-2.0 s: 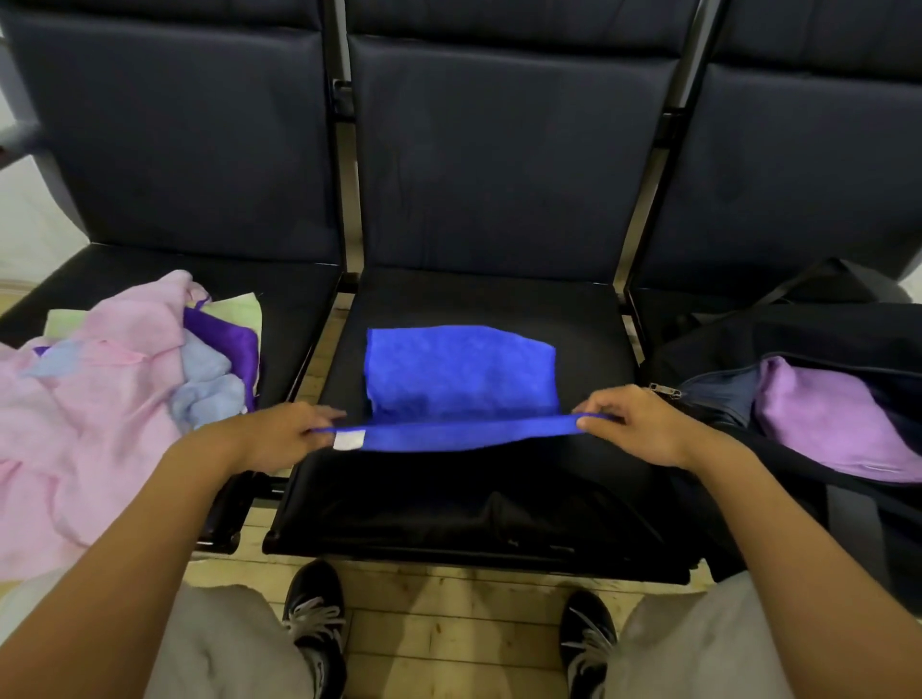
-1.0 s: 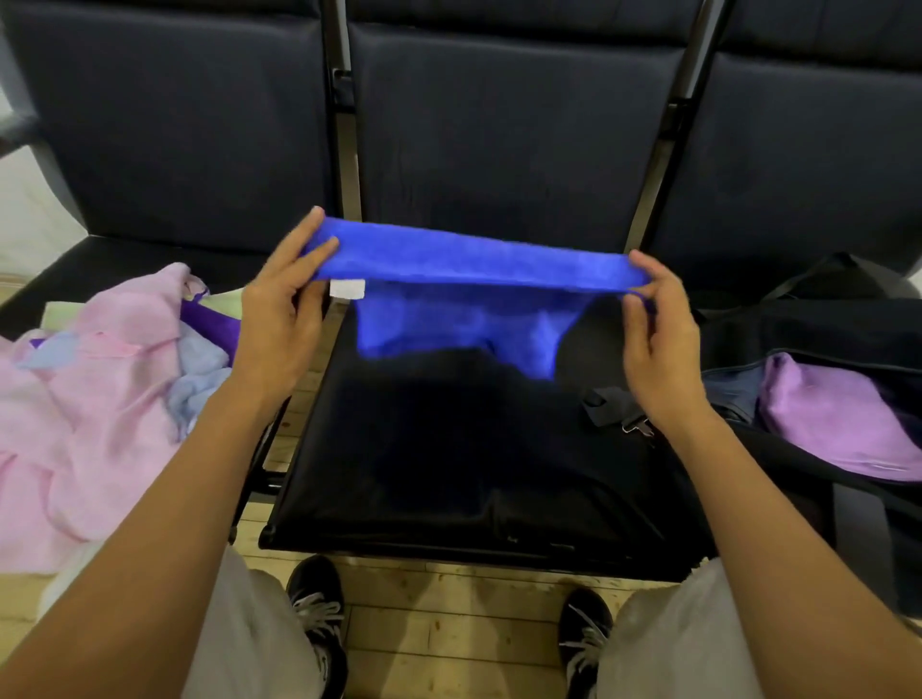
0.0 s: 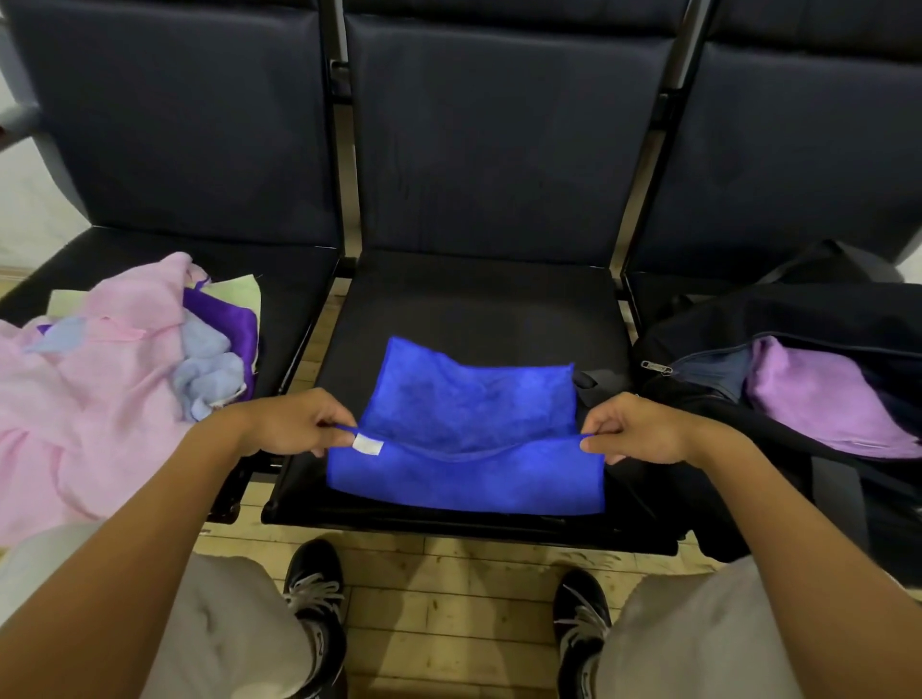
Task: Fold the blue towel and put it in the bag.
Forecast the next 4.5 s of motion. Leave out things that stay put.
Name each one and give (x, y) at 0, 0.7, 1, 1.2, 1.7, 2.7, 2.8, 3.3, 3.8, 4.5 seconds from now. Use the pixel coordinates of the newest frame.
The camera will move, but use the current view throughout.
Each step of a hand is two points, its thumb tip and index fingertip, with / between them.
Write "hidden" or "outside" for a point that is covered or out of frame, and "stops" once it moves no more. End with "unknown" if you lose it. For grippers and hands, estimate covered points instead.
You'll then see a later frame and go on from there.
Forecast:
blue towel: (468, 437) (475, 416) (471, 401) (471, 408) (459, 406) (454, 382) (452, 376) (459, 351) (473, 352) (469, 349)
left hand: (355, 441)/(355, 455) (389, 348)/(391, 354) (388, 335)/(387, 333) (400, 347)/(402, 340) (377, 362)/(372, 358) (352, 364)/(355, 361) (349, 360)/(350, 356) (335, 324)/(336, 319) (346, 290)/(352, 278) (350, 289)/(356, 280)
right hand: (582, 444)/(583, 451) (578, 384)/(577, 384) (569, 360)/(569, 359) (563, 373)/(566, 372) (551, 383)/(557, 385) (562, 340)/(568, 345) (567, 335)/(571, 340) (589, 323)/(587, 325) (615, 320)/(617, 315) (602, 322)/(611, 318)

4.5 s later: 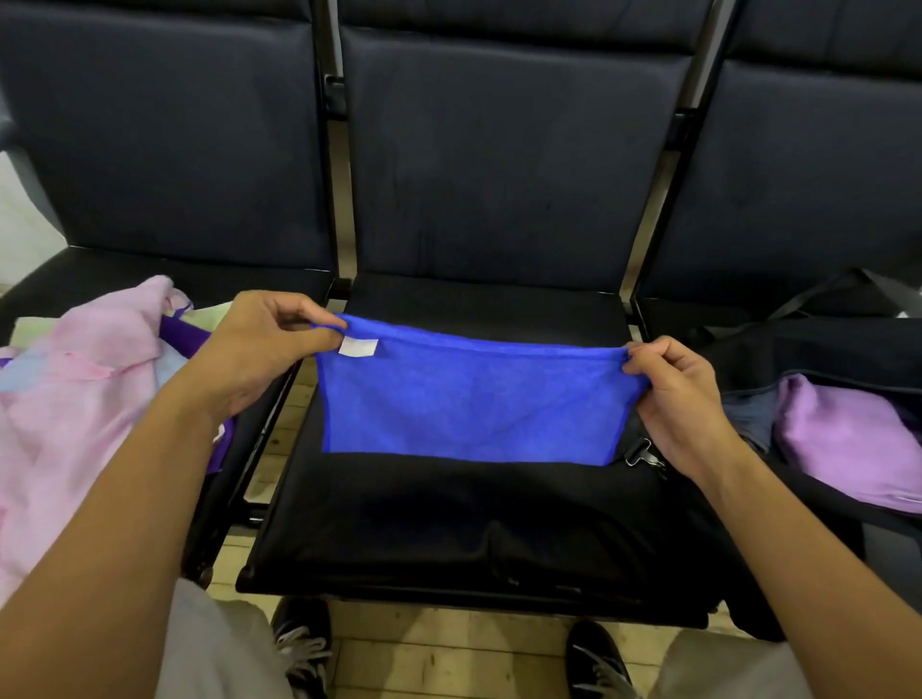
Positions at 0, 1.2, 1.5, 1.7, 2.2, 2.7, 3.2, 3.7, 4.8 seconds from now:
blue towel: (473, 399) (468, 375) (464, 373) (466, 374) (469, 379) (472, 380) (468, 371) (467, 374) (457, 379)
left hand: (338, 330)/(346, 321) (322, 309)/(325, 299) (319, 304)/(319, 295) (319, 305)/(320, 297) (322, 307)/(325, 299) (323, 308)/(326, 301) (323, 306)/(326, 299) (326, 310)/(329, 301) (317, 310)/(319, 306)
right hand: (621, 367)/(635, 367) (622, 340)/(622, 344) (617, 344)/(622, 344) (623, 343)/(627, 342) (623, 349)/(636, 355) (625, 347)/(643, 353) (619, 357)/(637, 361) (615, 357)/(625, 356) (612, 346)/(610, 345)

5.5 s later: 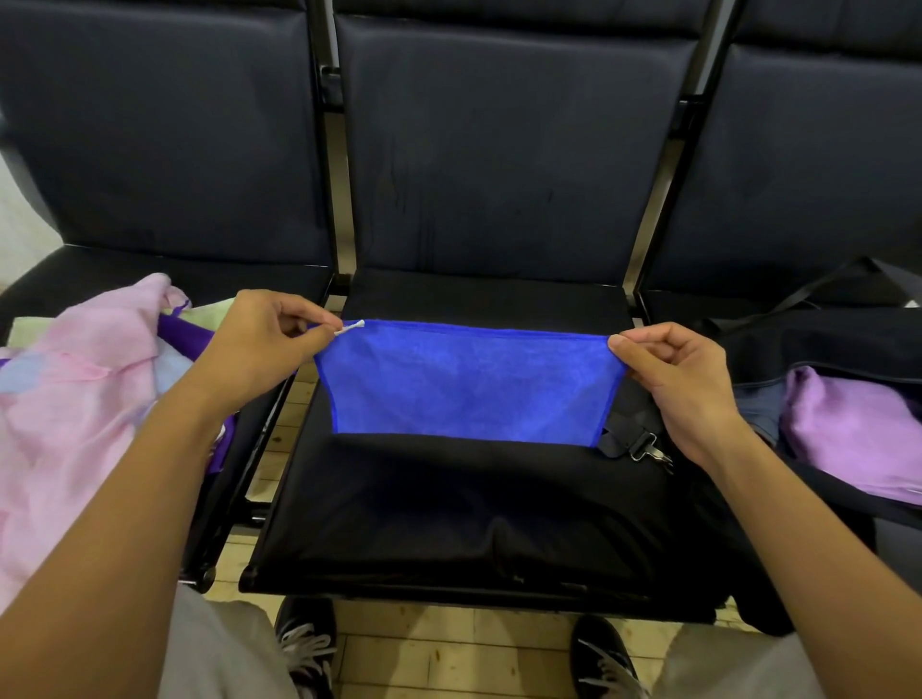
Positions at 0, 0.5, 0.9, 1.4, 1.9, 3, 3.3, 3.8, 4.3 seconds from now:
blue towel: (468, 382) (456, 394) (457, 370) (498, 434) (522, 391) (542, 464) (557, 448) (524, 452) (505, 455)
left hand: (333, 326)/(343, 321) (331, 335)/(334, 328) (337, 322)/(336, 318) (435, 374)/(447, 368) (374, 351)/(375, 345) (519, 380)/(542, 379) (531, 381)/(542, 373) (533, 392)/(532, 386) (524, 381)/(517, 379)
right hand: (616, 341)/(617, 336) (601, 360)/(597, 337) (602, 337)/(589, 356) (563, 360)/(557, 369) (670, 346)/(648, 357) (549, 394)/(542, 372) (558, 386)/(549, 368) (545, 393)/(532, 374) (520, 425)/(525, 366)

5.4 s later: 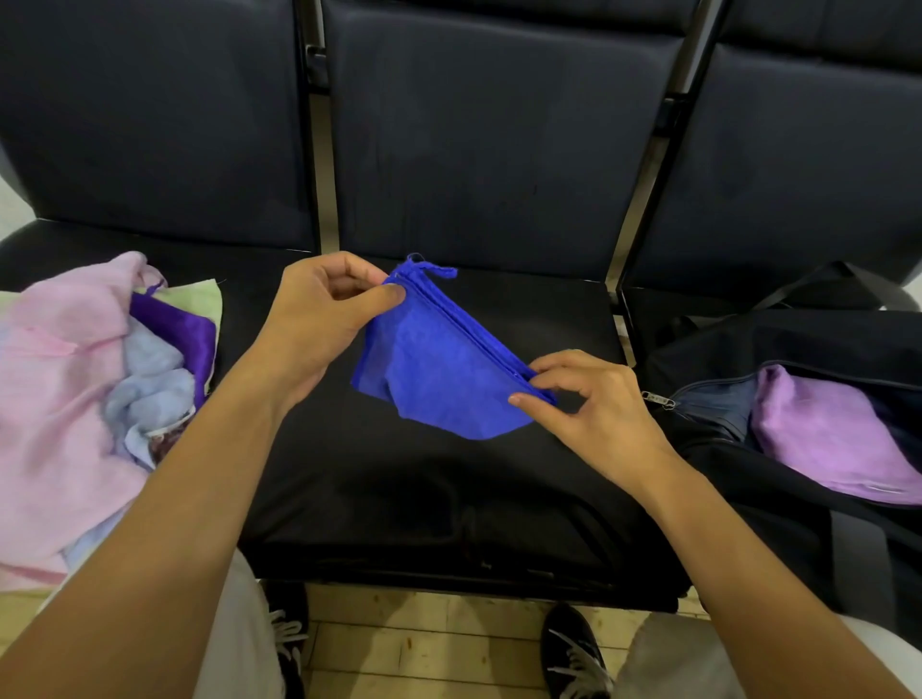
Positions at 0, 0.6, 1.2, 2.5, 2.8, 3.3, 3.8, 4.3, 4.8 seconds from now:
blue towel: (444, 363) (451, 354) (448, 363) (483, 381) (498, 405) (514, 401) (544, 382) (700, 417) (847, 427)
left hand: (398, 287)/(395, 282) (392, 293)/(388, 286) (386, 298)/(380, 290) (410, 308)/(421, 303) (430, 334)/(427, 301) (450, 314)/(445, 308) (496, 390)/(505, 324) (649, 433)/(659, 348) (803, 432)/(821, 367)
right hand: (516, 400)/(518, 387) (531, 382)/(537, 371) (522, 383)/(544, 381) (570, 328)/(558, 353) (578, 337)/(566, 354) (582, 369)/(565, 358) (608, 384)/(606, 333) (805, 429)/(769, 381) outside/(921, 402)

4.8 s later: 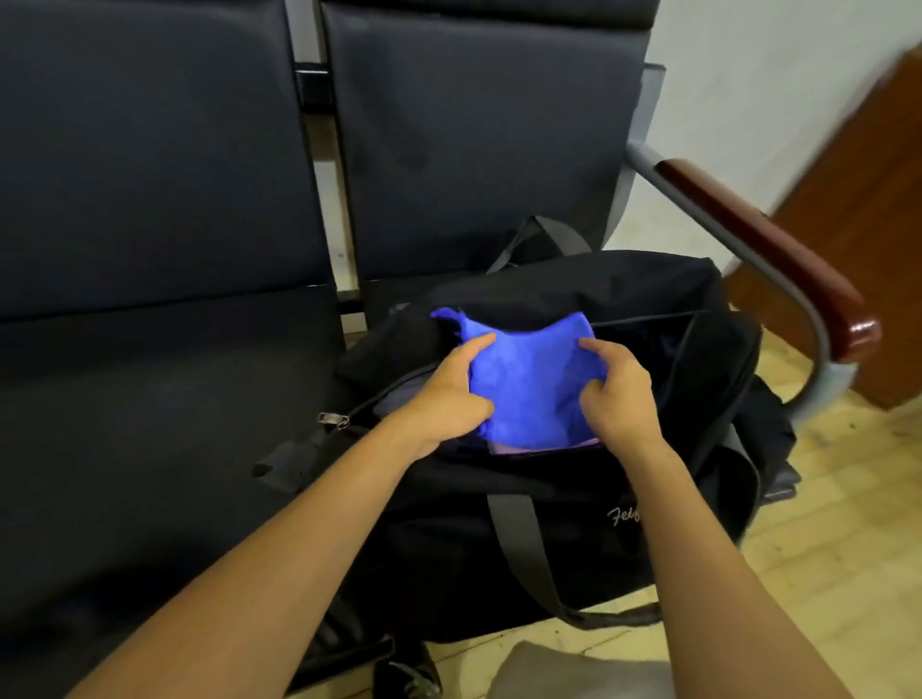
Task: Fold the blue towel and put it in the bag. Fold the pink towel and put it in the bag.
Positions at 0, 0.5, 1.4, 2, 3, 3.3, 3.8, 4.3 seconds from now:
left hand: (483, 406)/(494, 332) (506, 422)/(492, 340) (337, 367)/(332, 374) outside outside outside outside outside
right hand: (610, 390)/(588, 340) (592, 404)/(589, 354) (383, 368)/(382, 366) outside outside outside outside outside

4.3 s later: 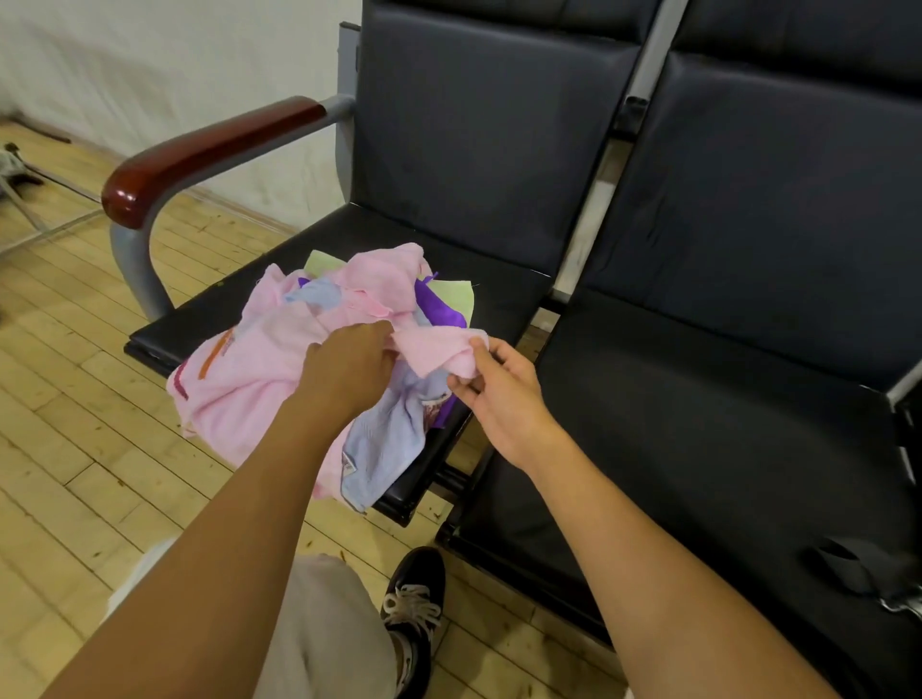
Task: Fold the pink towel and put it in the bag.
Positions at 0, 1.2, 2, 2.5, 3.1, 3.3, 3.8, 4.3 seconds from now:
pink towel: (281, 372) (531, 460) (601, 478) (599, 448) (578, 469) (592, 466) (601, 457) (594, 482)
left hand: (389, 340)/(388, 336) (852, 453)/(872, 420) (818, 408)/(827, 419) (693, 323)/(699, 330) (769, 393)/(751, 437) (748, 399)/(760, 396) (700, 354)/(738, 340) (761, 467)/(747, 441)
right hand: (470, 340)/(455, 340) (896, 418)/(878, 425) (754, 449)/(750, 420) (778, 461)/(818, 471) (751, 451)/(748, 422) (731, 443)/(736, 394) (736, 458)/(767, 477) (744, 463)/(751, 463)

